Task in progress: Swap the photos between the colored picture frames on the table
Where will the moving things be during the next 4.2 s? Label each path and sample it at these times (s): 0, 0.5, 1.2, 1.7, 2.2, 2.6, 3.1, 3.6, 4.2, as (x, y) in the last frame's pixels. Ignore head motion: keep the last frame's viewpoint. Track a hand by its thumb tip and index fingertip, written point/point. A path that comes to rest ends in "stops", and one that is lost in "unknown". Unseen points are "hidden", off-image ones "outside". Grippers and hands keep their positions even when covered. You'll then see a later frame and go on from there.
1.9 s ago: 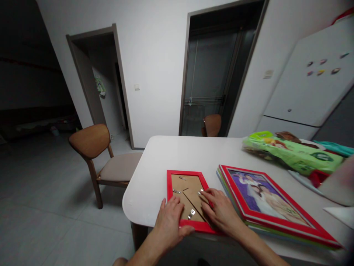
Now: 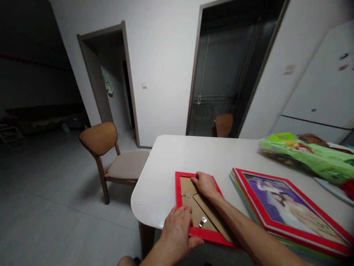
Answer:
red picture frame: (202, 205) (201, 203) (206, 197) (196, 174) (261, 174) (294, 198) (253, 183) (198, 157) (216, 163)
brown backing board with stand: (200, 205) (200, 201) (207, 197) (195, 173) hidden hidden hidden hidden hidden
photo of couple in red dress and dark suit: hidden hidden hidden hidden (260, 172) (294, 196) (253, 182) (198, 156) (216, 162)
red picture frame with purple wedding photo: (281, 204) (281, 204) (281, 204) (281, 204) (281, 204) (281, 204) (248, 208) (198, 174) (202, 156)
lime green picture frame: (281, 239) (281, 239) (281, 239) (281, 239) (281, 239) (281, 239) (245, 213) (197, 178) (208, 175)
left hand: (204, 247)/(195, 220) (202, 245)/(194, 213) (205, 233)/(207, 220) (189, 198)/(191, 180) (247, 185)/(235, 175) (293, 219)/(272, 206) (241, 190)/(230, 182) (189, 162)/(185, 161) (212, 144)/(193, 126)
right hand: (193, 176)/(195, 180) (207, 231)/(199, 232) (244, 209)/(234, 196) (223, 188)/(217, 177) (287, 190)/(274, 182) (334, 209)/(316, 206) (288, 199)/(267, 193) (213, 163)/(206, 162) (225, 144)/(227, 120)

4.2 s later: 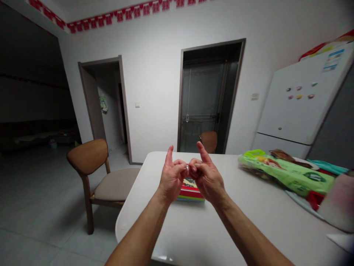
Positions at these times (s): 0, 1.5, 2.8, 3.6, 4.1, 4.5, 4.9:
red picture frame: (189, 183) (188, 192) (192, 227) (195, 235) (194, 234) stops
brown backing board with stand: hidden hidden (192, 227) (191, 234) (190, 233) (191, 230) (191, 229)
photo of couple in red dress and dark suit: (189, 182) (188, 190) hidden hidden hidden hidden hidden
left hand: (184, 166)/(172, 149) (179, 198)/(179, 196) outside/(206, 250) outside/(185, 262) outside/(185, 260) outside/(186, 261) outside/(184, 263)
right hand: (195, 166)/(197, 145) (186, 211)/(184, 201) (210, 224)/(204, 211) (192, 207)/(190, 208) (183, 210)/(181, 205) (178, 216)/(177, 218) (201, 258)/(195, 258)

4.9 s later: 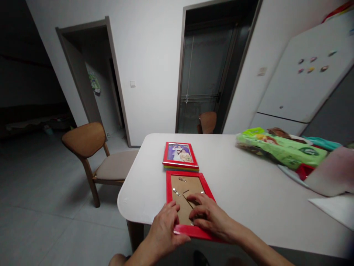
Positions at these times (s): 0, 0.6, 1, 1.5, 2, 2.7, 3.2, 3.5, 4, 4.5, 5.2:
red picture frame: (191, 202) (194, 205) (196, 205) (194, 202) (193, 202) (207, 205) (208, 208) (206, 209) (204, 208) stops
brown backing board with stand: (190, 199) (191, 198) (161, 195) (149, 197) (146, 198) stops
photo of couple in red dress and dark suit: hidden hidden (191, 199) (191, 199) (193, 202) (196, 191) (172, 203) (172, 203) (172, 203) (180, 184) (210, 206)
left hand: (188, 244)/(182, 226) (186, 224)/(179, 203) (153, 194)/(148, 186) (137, 197)/(135, 186) (177, 213)/(180, 199) (205, 221)/(209, 195) (156, 217)/(153, 201) (157, 221)/(157, 205) (174, 234)/(182, 210) (169, 197)/(170, 184) (196, 228)/(190, 201)
right hand: (197, 222)/(192, 222) (197, 201)/(191, 193) (189, 195)/(186, 186) (206, 197)/(207, 185) (205, 194)/(203, 181) (217, 190)/(216, 177) (223, 195)/(220, 188) (222, 195)/(221, 188) (215, 196)/(213, 186) (191, 198)/(186, 194) (217, 189)/(208, 183)

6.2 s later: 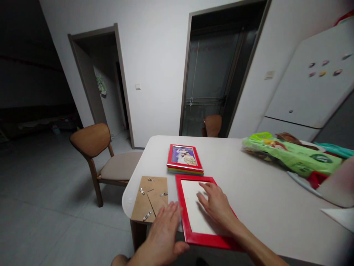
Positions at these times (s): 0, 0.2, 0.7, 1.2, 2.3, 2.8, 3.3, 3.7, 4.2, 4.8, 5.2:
red picture frame: (205, 207) (205, 207) (205, 207) (205, 207) (194, 204) (194, 204) (195, 210) stops
brown backing board with stand: (152, 198) (153, 199) (178, 201) (204, 204) (194, 203) (194, 204) (195, 209) stops
left hand: (184, 247)/(182, 208) (149, 228)/(151, 201) (178, 233)/(177, 204) (208, 236)/(204, 213) (192, 250)/(186, 226) (192, 249)/(186, 225) (195, 256)/(187, 228) (194, 257)/(187, 228) (194, 257)/(187, 225) (196, 259)/(188, 228) (196, 258)/(188, 229)
right hand: (199, 193)/(198, 184) (169, 209)/(168, 198) (198, 222)/(187, 200) (224, 225)/(213, 209) (208, 206)/(204, 201) (210, 202)/(204, 200) (212, 205)/(207, 206) (185, 197)/(182, 198) (182, 196)/(179, 197) (185, 183)/(186, 186) (187, 180)/(188, 183)

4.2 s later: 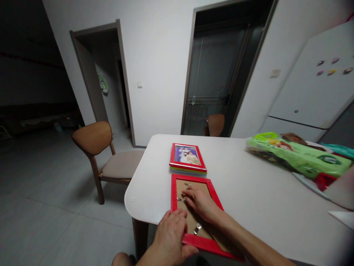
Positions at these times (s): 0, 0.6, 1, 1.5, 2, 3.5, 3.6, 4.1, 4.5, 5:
red picture frame: (198, 211) (199, 210) (199, 210) (196, 207) (199, 208) (210, 208) (215, 203) (259, 193) (269, 198) (260, 195)
brown backing board with stand: (196, 210) (198, 210) (197, 209) (195, 203) (197, 204) (205, 204) (209, 199) hidden hidden hidden
photo of couple in red dress and dark suit: hidden hidden hidden hidden hidden hidden hidden (260, 192) (268, 197) (258, 195)
left hand: (198, 257)/(191, 225) (199, 260)/(191, 228) (199, 258)/(191, 229) (196, 254)/(189, 229) (194, 253)/(187, 230) (219, 248)/(220, 221) (224, 240)/(222, 216) (243, 213)/(223, 182) (261, 225)/(255, 202) (216, 196)/(206, 181)
right hand: (185, 195)/(182, 196) (187, 182)/(188, 185) (189, 180)/(190, 182) (203, 229)/(192, 231) (200, 232)/(192, 233) (240, 216)/(229, 205) (234, 212)/(219, 203) (267, 203)/(269, 192) (284, 198)/(276, 191) (244, 181)/(240, 174)

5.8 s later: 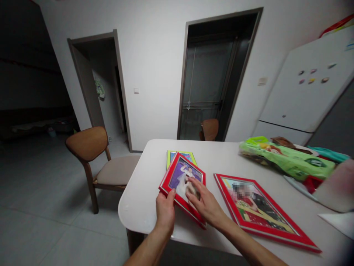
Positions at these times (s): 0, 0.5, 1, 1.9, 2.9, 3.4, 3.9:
red picture frame with purple wedding photo: (185, 185) (188, 219) (189, 218) (190, 217) (189, 215) (190, 214) (192, 224)
brown backing board with stand: hidden (188, 218) (188, 216) (188, 215) (187, 213) (189, 211) (182, 205)
left hand: (175, 188)/(174, 182) (212, 263)/(215, 238) (218, 256)/(217, 241) (170, 215)/(168, 196) (168, 215)/(167, 196) (169, 213)/(169, 195) (168, 203)/(166, 193)
right hand: (188, 193)/(188, 180) (206, 207)/(196, 199) (208, 212)/(203, 201) (182, 206)/(179, 204) (190, 221)/(182, 211) (191, 221)/(186, 209) (187, 212)/(182, 199)

